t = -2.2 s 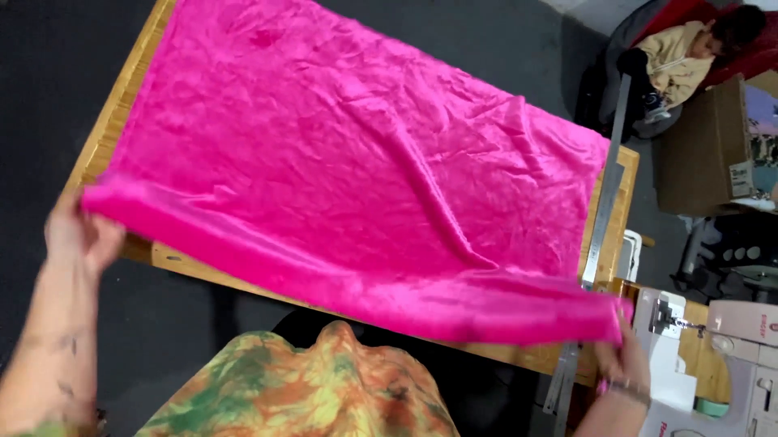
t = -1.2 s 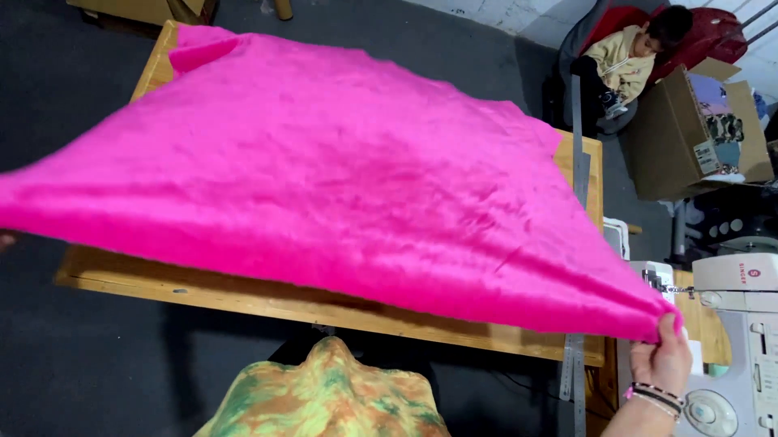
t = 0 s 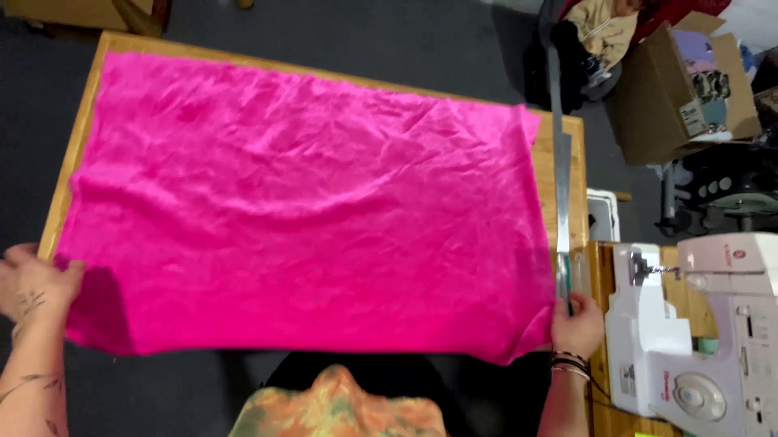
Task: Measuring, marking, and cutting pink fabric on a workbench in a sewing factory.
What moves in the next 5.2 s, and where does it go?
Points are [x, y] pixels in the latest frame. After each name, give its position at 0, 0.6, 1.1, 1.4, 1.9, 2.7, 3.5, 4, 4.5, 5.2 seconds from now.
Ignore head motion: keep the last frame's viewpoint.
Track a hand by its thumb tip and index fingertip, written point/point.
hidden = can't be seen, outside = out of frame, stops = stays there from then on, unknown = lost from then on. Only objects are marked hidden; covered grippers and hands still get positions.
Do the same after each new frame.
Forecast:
hot pink plush fabric: [314, 206] [336, 197] [336, 179] [346, 184] [334, 194] [326, 201] [319, 203] [290, 198] [296, 171] [242, 194]
left hand: [80, 264]/[31, 252] [133, 82]/[117, 82] [141, 74]/[133, 82] [148, 75]/[121, 81] [41, 12]/[34, 11] [78, 71]/[71, 72] [62, 291]/[46, 298] [85, 280]/[65, 291] [98, 333]/[88, 313] unknown
right hand: [560, 299]/[570, 295] [525, 132]/[540, 142] [545, 124]/[548, 121] [560, 112]/[558, 116] [620, 98]/[617, 101] [563, 117]/[563, 128] [367, 163]/[367, 158] [179, 81]/[174, 75] [134, 61]/[127, 46] [91, 6]/outside

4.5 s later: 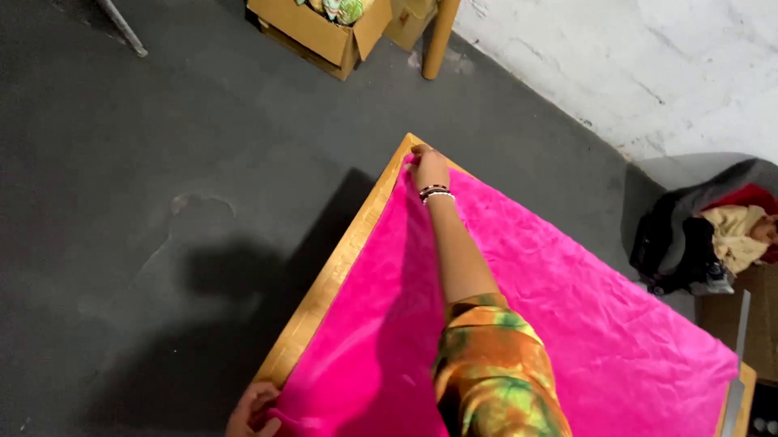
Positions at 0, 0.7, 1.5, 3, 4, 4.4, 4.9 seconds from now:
hot pink plush fabric: [523, 340] [467, 342] [475, 356] [504, 329] [505, 357] [517, 390] [517, 390]
right hand: [413, 165]/[413, 151] [433, 132]/[437, 126] [391, 259]/[392, 258] [396, 182]/[392, 179] [317, 436]/[315, 410] outside outside

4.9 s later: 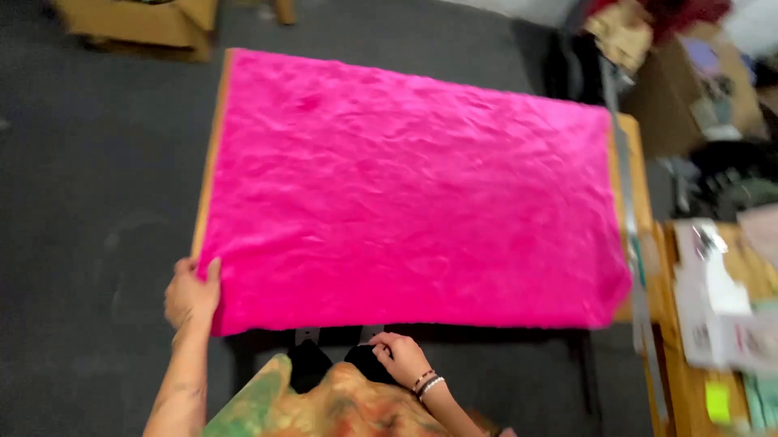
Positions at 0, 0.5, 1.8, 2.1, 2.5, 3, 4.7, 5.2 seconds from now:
pale pink sheet: hidden outside outside outside outside outside [507, 228] [505, 219]
left hand: [214, 261]/[197, 267] [201, 262]/[195, 241] [547, 335]/[554, 330] [504, 402]/[503, 397] outside outside [420, 179]/[408, 169] [416, 172]/[412, 161]
right hand: [377, 352]/[371, 348] [417, 375]/[418, 366] outside outside outside outside unknown

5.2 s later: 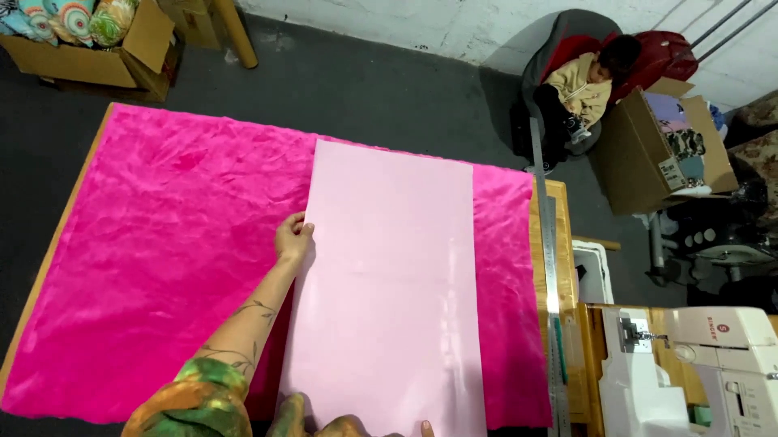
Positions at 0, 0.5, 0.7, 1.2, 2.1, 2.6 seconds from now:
pale pink sheet: [387, 285] [388, 281] [390, 270] [391, 270] [354, 296] [308, 277]
left hand: [312, 224]/[309, 212] [327, 241]/[308, 212] [358, 317]/[341, 274] [309, 273]/[305, 250] [295, 256]/[316, 253] [114, 301]/[122, 294]

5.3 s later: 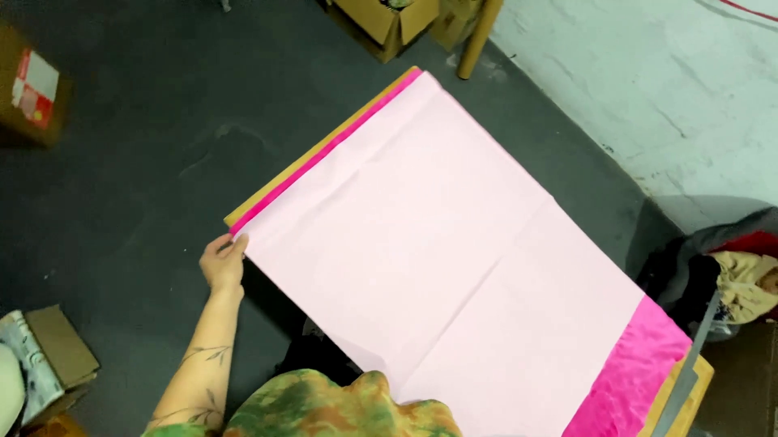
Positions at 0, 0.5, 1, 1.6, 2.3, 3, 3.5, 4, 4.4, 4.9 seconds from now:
pale pink sheet: [468, 291] [465, 293] [460, 295] [448, 280] [466, 258] [452, 275] [448, 280] [445, 276] [452, 276] [451, 279]
left hand: [247, 236]/[229, 236] [236, 242]/[234, 235] [244, 235]/[235, 225] [235, 228]/[233, 219] [344, 340]/[338, 336] [393, 417]/[387, 406] [384, 396]/[381, 381] [379, 392]/[375, 383] stops

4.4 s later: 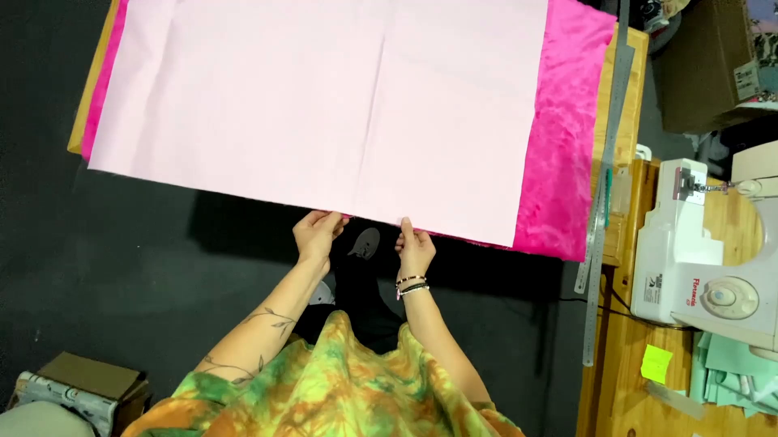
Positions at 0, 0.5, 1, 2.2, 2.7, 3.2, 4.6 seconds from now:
left hand: [346, 215]/[337, 211] [344, 211]/[343, 213] [203, 191]/[207, 192] outside unknown
right hand: [403, 218]/[405, 231] [392, 243]/[388, 252] [291, 182]/[289, 177] outside outside outside outside

